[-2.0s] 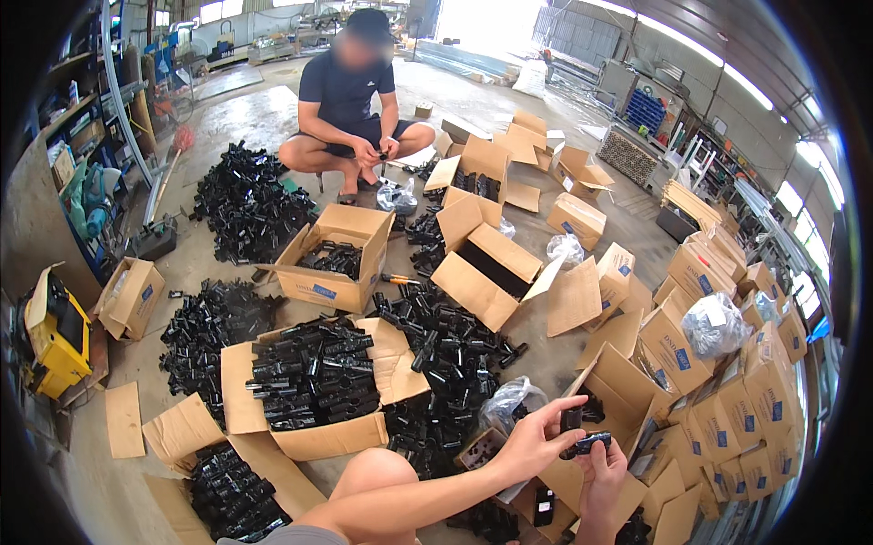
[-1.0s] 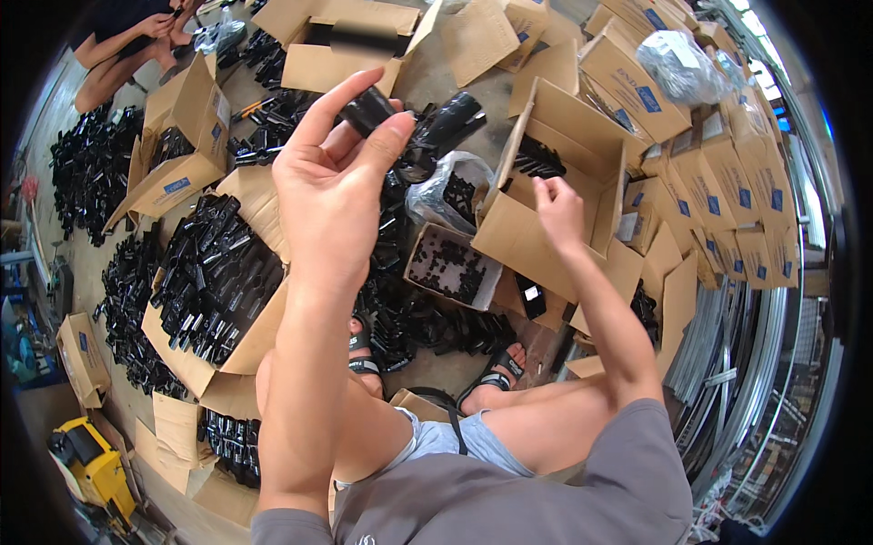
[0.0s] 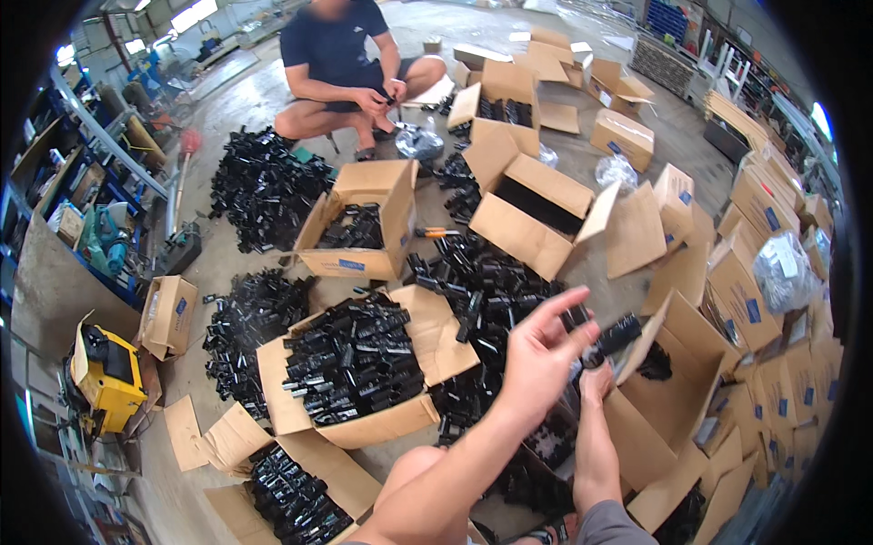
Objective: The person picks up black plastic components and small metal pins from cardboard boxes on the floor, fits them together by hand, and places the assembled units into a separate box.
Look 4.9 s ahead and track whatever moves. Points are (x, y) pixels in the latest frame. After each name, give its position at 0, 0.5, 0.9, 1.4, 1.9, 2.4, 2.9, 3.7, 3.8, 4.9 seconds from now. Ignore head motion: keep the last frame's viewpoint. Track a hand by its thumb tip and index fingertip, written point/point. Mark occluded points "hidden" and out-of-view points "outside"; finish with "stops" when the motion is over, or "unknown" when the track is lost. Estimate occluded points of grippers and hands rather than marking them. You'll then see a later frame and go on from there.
black angled pipe joint clamp: (600, 339) (598, 360) (620, 389) (631, 415) (635, 424) (632, 435) (635, 447) (629, 440) (628, 441) (601, 416)
left hand: (596, 330)/(585, 293) (576, 348)/(577, 313) (601, 376)/(604, 334) (624, 425)/(635, 372) (622, 420)/(631, 367) (626, 446)/(642, 399) (629, 471)/(652, 379) (614, 462)/(658, 410) (615, 463)/(656, 410) (596, 418)/(607, 403)
right hand: (594, 354)/(598, 355) (623, 399)/(631, 389) (647, 420)/(646, 409) (651, 427)/(643, 416) (646, 447)/(646, 436) (642, 448)/(649, 437) (638, 455)/(647, 430) (633, 441)/(626, 425) (632, 439)/(624, 424) (631, 402)/(622, 395)

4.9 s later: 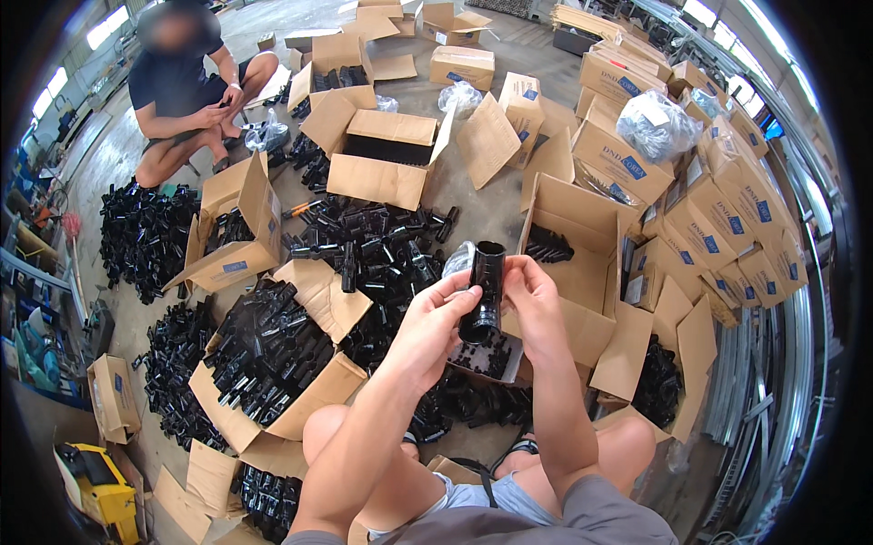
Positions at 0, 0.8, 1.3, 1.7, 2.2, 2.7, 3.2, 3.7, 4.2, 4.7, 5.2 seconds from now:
black angled pipe joint clamp: (483, 290) (459, 267) (463, 259) (453, 253) (471, 254) (527, 255) (534, 246) (538, 246) (535, 248) (537, 247) (543, 246)
left hand: (475, 292)/(483, 276) (452, 271)/(453, 255) (457, 269)/(457, 250) (450, 261)/(439, 241) (477, 261)/(456, 229) (528, 273)/(510, 233) (539, 267)/(518, 232) stops
right hand: (507, 265)/(498, 266) (493, 347)/(497, 345) (495, 350)/(498, 352) (481, 340)/(485, 339) (538, 249)/(539, 236) (540, 261)/(540, 251) (546, 255)/(544, 249) (555, 254)/(552, 252) (547, 259)/(545, 254) (552, 261)/(557, 254) (555, 258)/(558, 254)

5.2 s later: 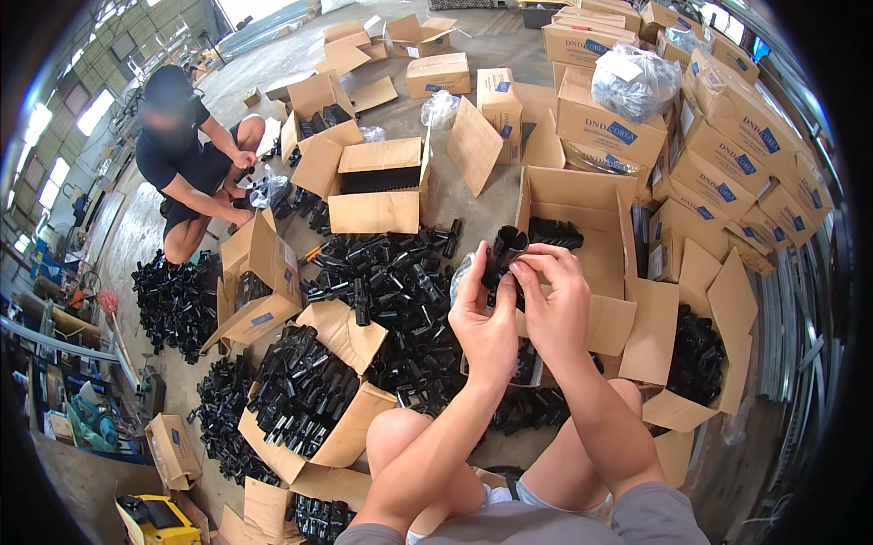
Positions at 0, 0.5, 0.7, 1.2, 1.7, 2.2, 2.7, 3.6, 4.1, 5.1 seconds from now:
black angled pipe joint clamp: (503, 256) (505, 256) (506, 259) (535, 264) (549, 261) (550, 260) (555, 264) (544, 279) (560, 300) (552, 298)
left hand: (511, 278)/(485, 246) (511, 279)/(486, 246) (508, 276)/(483, 242) (535, 283)/(518, 251) (550, 282)/(534, 250) (550, 281)/(531, 246) (554, 288)/(535, 251) (551, 303)/(534, 256) (556, 335)/(555, 314) (551, 334)/(550, 306)
right hand: (516, 267)/(521, 260) (519, 270)/(523, 262) (520, 268)/(525, 261) (546, 272)/(548, 263) (558, 268)/(561, 262) (561, 270)/(564, 263) (564, 278)/(567, 270) (558, 287)/(562, 269) (578, 288)/(583, 254) (576, 280)/(571, 261)

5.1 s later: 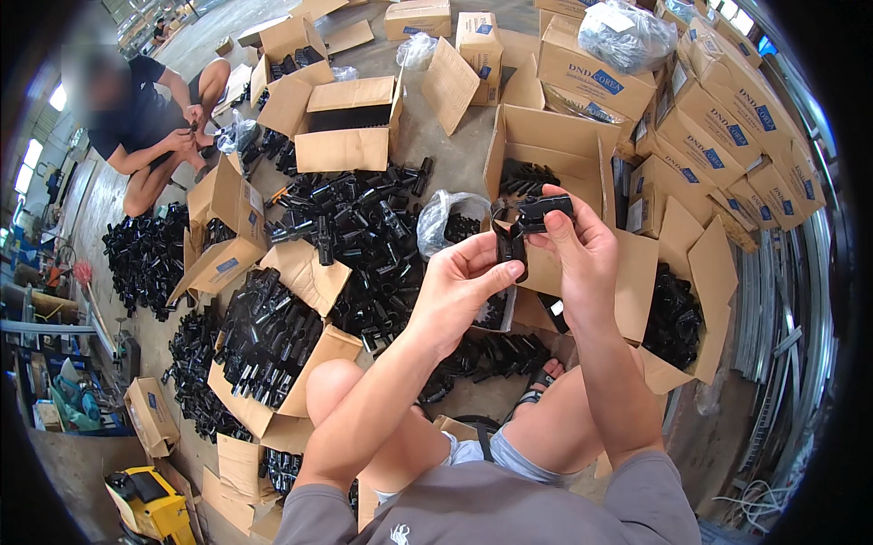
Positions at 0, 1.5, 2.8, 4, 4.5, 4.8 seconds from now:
black angled pipe joint clamp: (522, 228) (371, 192) (441, 246) (444, 247) (453, 257) (467, 247)
left hand: (521, 267)/(521, 238) (368, 221)/(354, 189) (441, 286)/(438, 236) (447, 282)/(440, 246) (449, 278)/(440, 240) (452, 273)/(445, 242)
right hand: (550, 208)/(545, 190) (449, 227)/(453, 223) (461, 266)/(460, 261) (464, 268)/(466, 263) (478, 253)/(481, 210) (480, 267)/(477, 237)

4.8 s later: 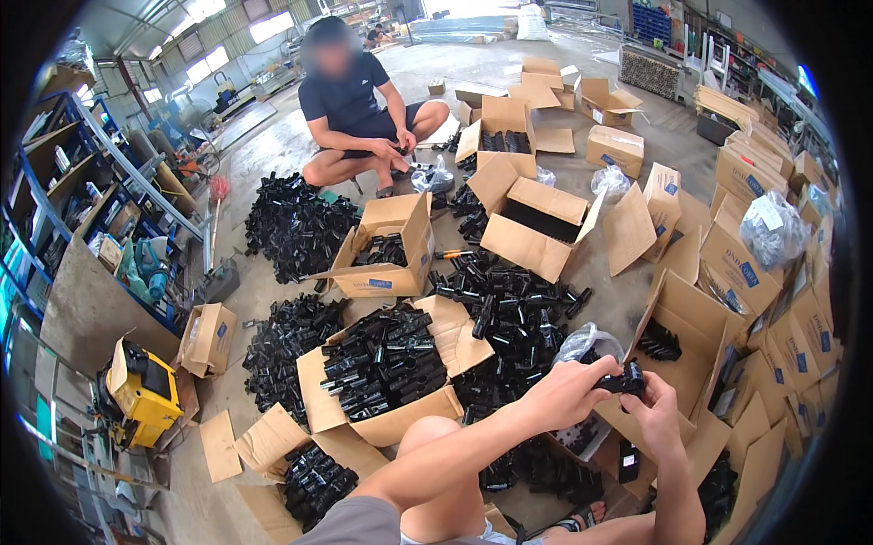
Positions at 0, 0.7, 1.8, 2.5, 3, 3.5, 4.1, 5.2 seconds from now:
black angled pipe joint clamp: (622, 380) (607, 311) (524, 243) (535, 250) (530, 249) (553, 260) (579, 269) (595, 280)
left hand: (606, 395)/(614, 370) (586, 320)/(598, 314) (515, 271)/(527, 260) (524, 281)/(532, 270) (519, 277)/(527, 269) (538, 288)/(544, 277) (564, 301)/(561, 282) (580, 311)/(573, 288)
right hand: (622, 399)/(627, 376) (594, 417)/(599, 415) (565, 418)/(566, 415) (549, 405)/(556, 403) (568, 402)/(571, 403) (611, 324)/(610, 317) (589, 285)/(591, 278) (599, 296)/(600, 295)

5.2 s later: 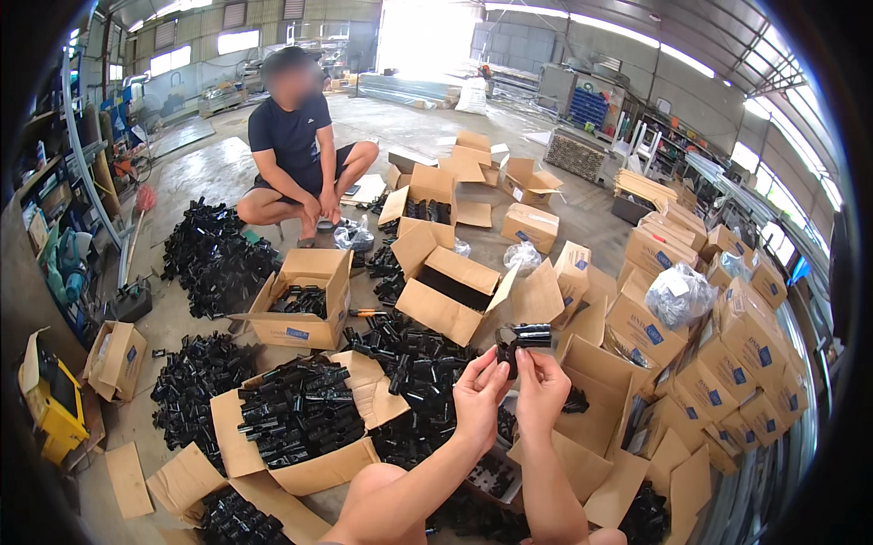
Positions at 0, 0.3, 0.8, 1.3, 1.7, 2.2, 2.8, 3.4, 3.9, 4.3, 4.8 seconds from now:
black angled pipe joint clamp: (518, 342) (531, 346) (539, 351) (538, 352) (534, 351) (536, 353) (543, 362) (574, 484) hidden hidden hidden
left hand: (506, 367)/(498, 348) (516, 371)/(509, 354) (520, 375)/(513, 358) (517, 376)/(510, 359) (513, 376)/(506, 359) (516, 377)/(509, 357) (522, 385)/(517, 366) (543, 479)/(551, 448) (509, 440)/(505, 444) (422, 497)/(420, 489) (416, 527)/(414, 524)
right hand: (522, 354)/(522, 354) (535, 357)/(535, 356) (537, 364)/(539, 361) (533, 366)/(536, 362) (531, 366)/(533, 360) (532, 369)/(535, 362) (538, 376)/(543, 370) (590, 469)/(577, 468) (542, 509)/(531, 509) (460, 526)/(467, 522) (468, 526)/(477, 522)

